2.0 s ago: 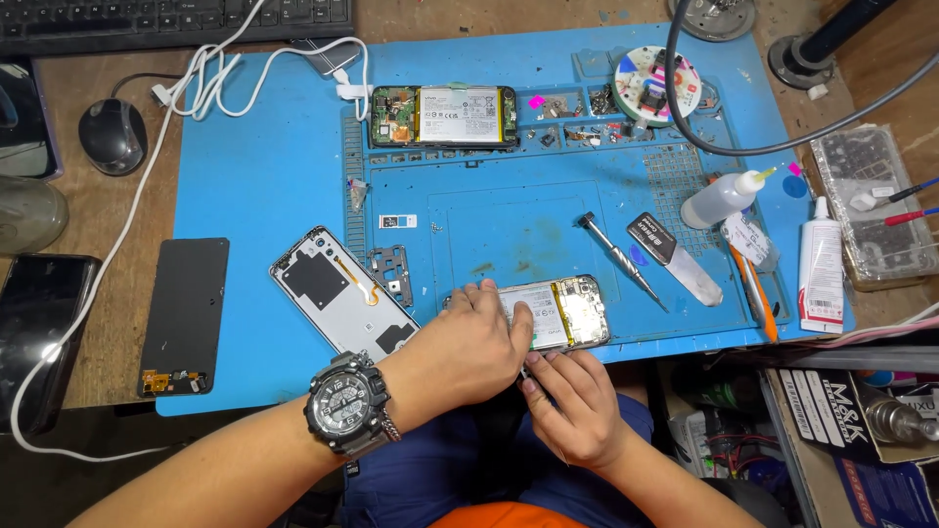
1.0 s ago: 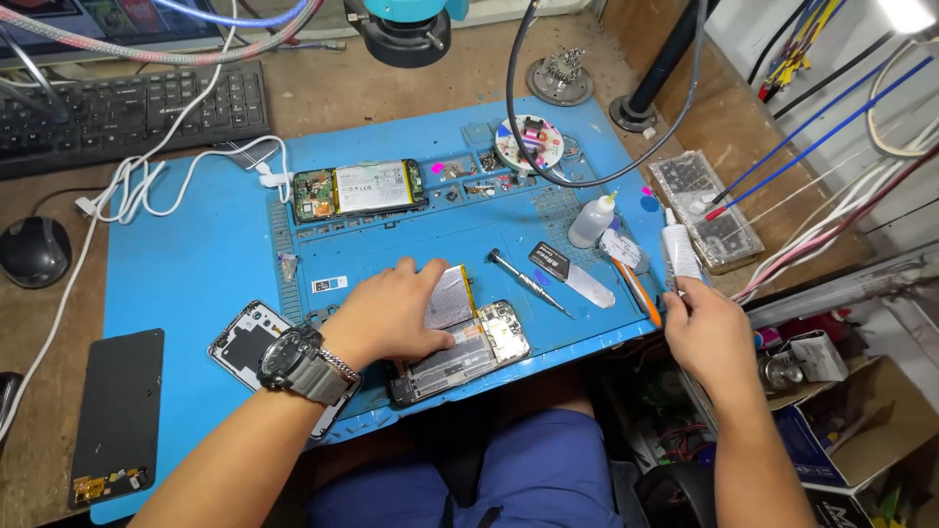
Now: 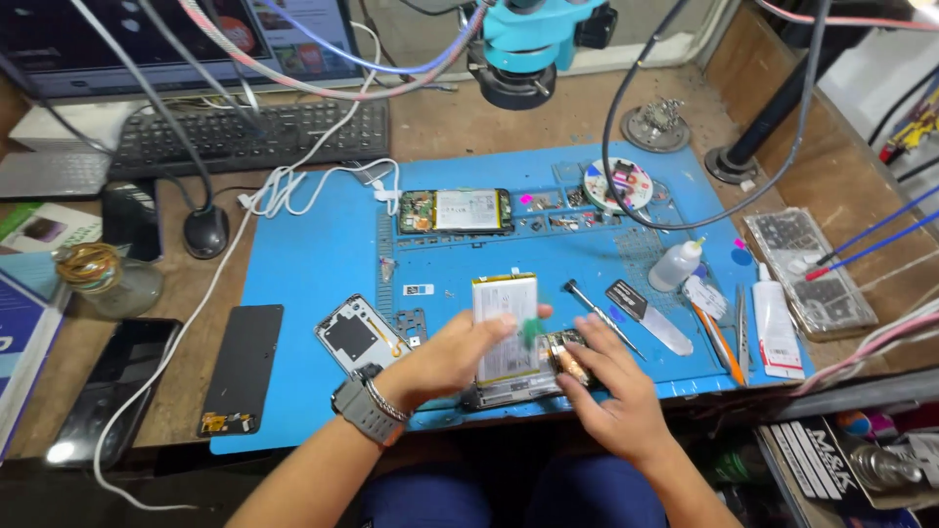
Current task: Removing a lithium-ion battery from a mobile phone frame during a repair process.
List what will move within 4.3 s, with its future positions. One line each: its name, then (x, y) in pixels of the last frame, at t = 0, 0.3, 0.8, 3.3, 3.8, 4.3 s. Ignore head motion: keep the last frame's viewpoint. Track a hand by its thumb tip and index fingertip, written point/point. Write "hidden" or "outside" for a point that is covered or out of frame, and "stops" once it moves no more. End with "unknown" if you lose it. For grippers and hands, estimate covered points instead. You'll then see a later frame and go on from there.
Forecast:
silver phone battery with yellow tape: (506, 326) (536, 376) (519, 443) (516, 484) (548, 311) (547, 261)
phone frame with open battery bay: (528, 373) (567, 344) (567, 344) (341, 322) (307, 341) (322, 338)
left hand: (516, 323)/(550, 314) (539, 386)/(541, 353) (496, 433)/(498, 429) (368, 334)/(312, 307) (416, 317)/(368, 286) (538, 254)/(549, 236)
right hand: (564, 378)/(567, 347) (538, 415)/(544, 374) (538, 427)/(523, 427) (530, 486)/(525, 480) (562, 320)/(558, 296) (603, 328)/(608, 316)

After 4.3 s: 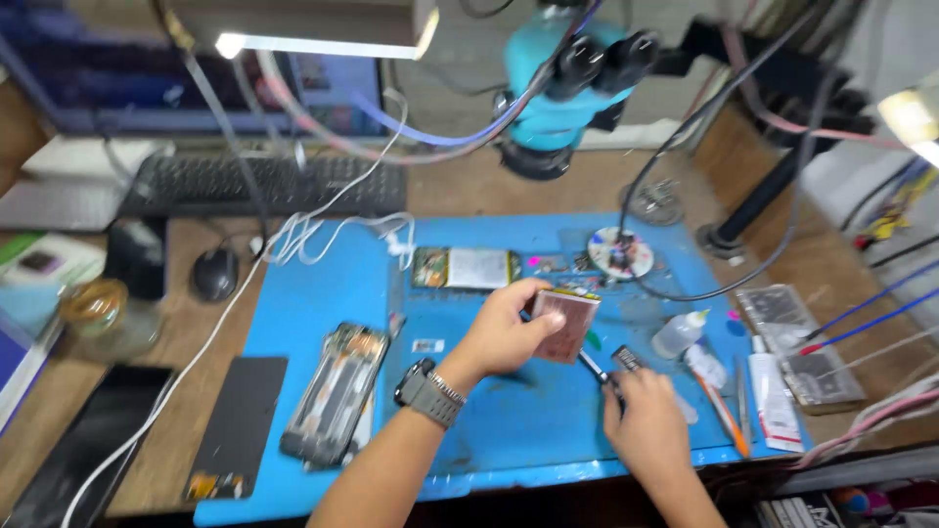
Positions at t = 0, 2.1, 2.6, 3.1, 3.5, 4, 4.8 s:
silver phone battery with yellow tape: (562, 324) (535, 373) (540, 367) (537, 374) (547, 361) (533, 357) (540, 368)
left hand: (554, 317)/(564, 299) (540, 347)/(553, 344) (539, 338)/(553, 338) (536, 338)/(543, 341) (531, 338)/(531, 348) (524, 328)/(518, 334) (515, 315)/(528, 314)

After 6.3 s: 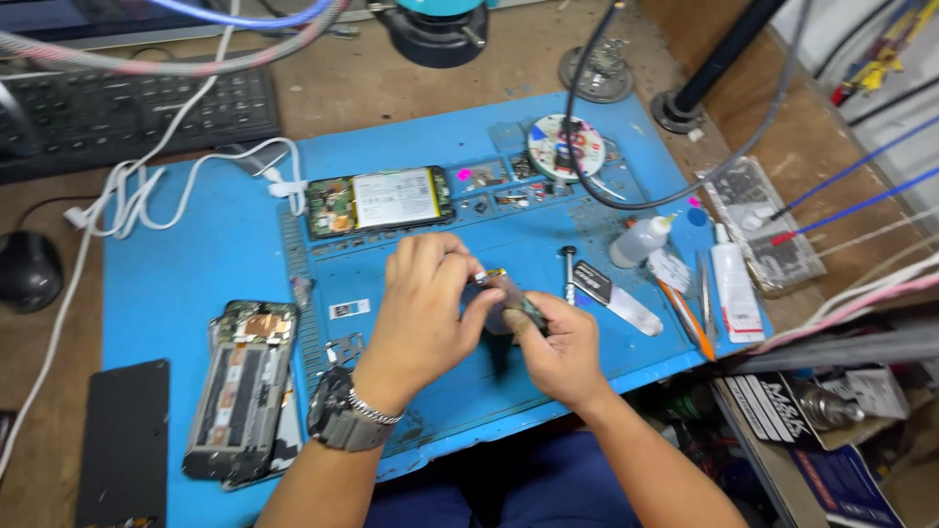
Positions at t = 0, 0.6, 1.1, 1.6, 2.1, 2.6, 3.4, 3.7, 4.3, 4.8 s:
silver phone battery with yellow tape: (502, 301) (511, 291) (505, 298) (504, 303) (508, 300) (517, 291) (506, 299) (509, 292) (524, 291) (524, 291)
left hand: (494, 296)/(472, 282) (492, 281)/(486, 243) (485, 276)/(494, 278) (486, 301)/(470, 287) (489, 288)/(472, 296) (489, 282)/(484, 247) (469, 302)/(456, 294) (473, 291)/(467, 282) (480, 280)/(490, 275) (476, 290)/(464, 289)
right hand: (510, 307)/(506, 307) (514, 300)/(508, 291) (515, 308)/(510, 298) (507, 312)/(505, 307) (510, 307)/(509, 302) (518, 302)/(515, 292) (517, 304)/(514, 300) (525, 299)/(520, 293) (532, 295)/(529, 280) (538, 294)/(536, 281)

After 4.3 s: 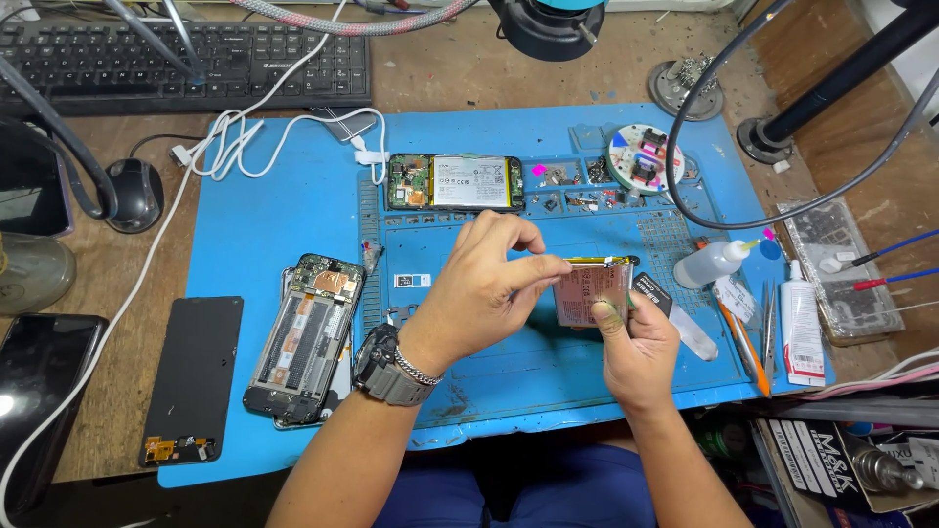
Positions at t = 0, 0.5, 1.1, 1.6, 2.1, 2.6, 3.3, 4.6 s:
silver phone battery with yellow tape: (593, 292) (591, 293) (578, 301) (573, 310) (581, 291) (576, 291) (579, 293) (592, 313)
left hand: (555, 273)/(567, 270) (546, 283)/(535, 280) (524, 296)/(510, 294) (519, 306)/(496, 299) (558, 319)/(542, 322) (507, 269)/(513, 284) (505, 234)/(501, 246) (534, 291)/(533, 297)
right hand: (596, 298)/(594, 283) (602, 298)/(601, 286) (592, 308)/(588, 302) (597, 316)/(594, 315) (600, 307)/(601, 297) (590, 318)/(574, 313) (588, 329)/(583, 320) (586, 334)/(613, 329)

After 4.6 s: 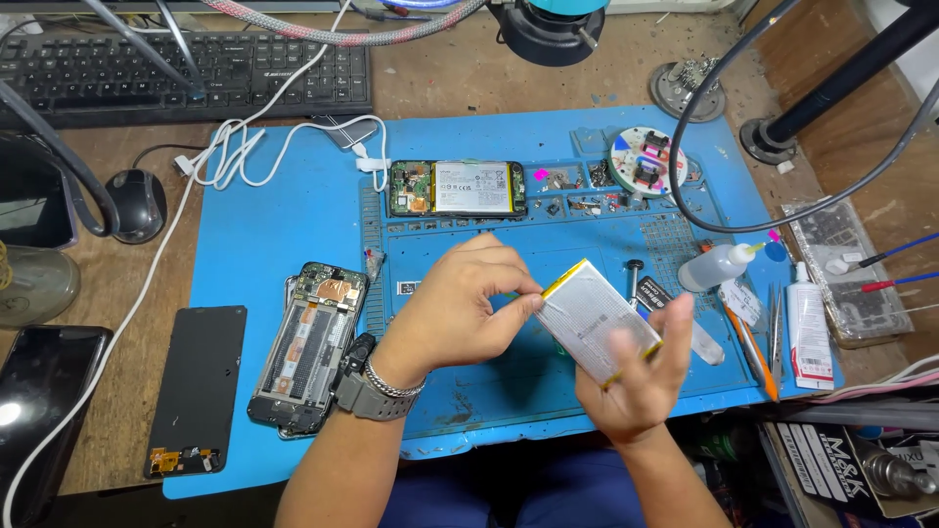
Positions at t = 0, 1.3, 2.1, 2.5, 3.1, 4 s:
silver phone battery with yellow tape: (597, 323) (572, 328) (572, 333) (569, 341) (571, 335) (587, 339)
left hand: (538, 301)/(538, 307) (553, 286)/(554, 274) (559, 290)/(553, 291) (560, 292)/(555, 302) (576, 304)/(572, 290) (571, 305)/(570, 310)
right hand: (592, 343)/(619, 338) (579, 311)/(571, 293) (574, 317)/(567, 303) (567, 326)/(558, 320) (571, 329)/(563, 322) (568, 332)/(561, 340)

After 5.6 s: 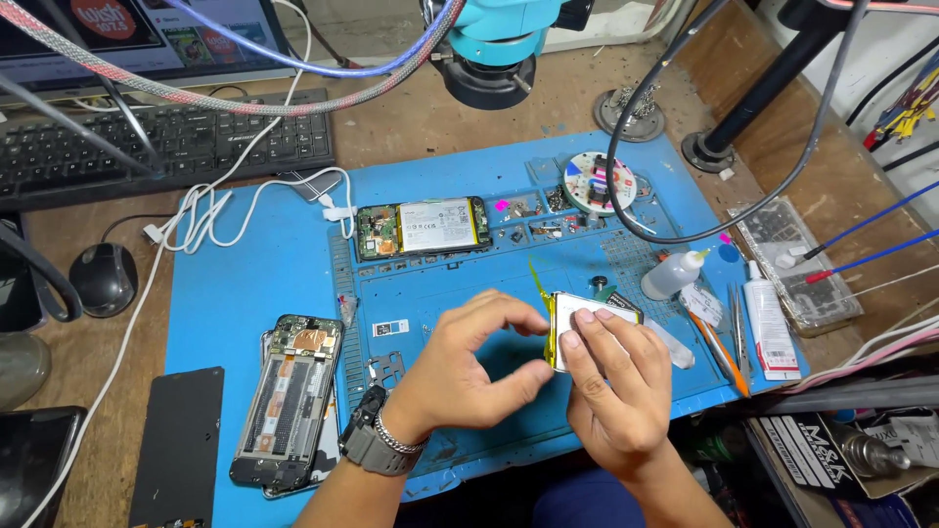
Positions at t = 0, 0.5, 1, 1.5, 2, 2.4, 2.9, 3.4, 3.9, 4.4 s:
silver phone battery with yellow tape: (590, 329) (595, 329) (582, 333) (579, 368) (584, 364) (584, 359) (584, 353) (580, 364) (581, 354) (578, 344)
left hand: (546, 367)/(542, 335) (555, 354)/(555, 351) (539, 329)/(537, 326) (538, 351)/(535, 360) (538, 343)/(530, 348) (533, 337)/(525, 344) (528, 330)/(529, 334) (547, 362)/(551, 356) (541, 342)/(540, 347) (515, 322)/(514, 328)
right hand: (576, 355)/(565, 337) (579, 348)/(571, 337) (580, 352)/(584, 329) (591, 361)/(580, 365) (592, 355)/(581, 360) (590, 354)/(589, 362) (591, 352)/(592, 345) (591, 357)/(589, 351) (596, 352)/(593, 348) (578, 343)/(570, 346)

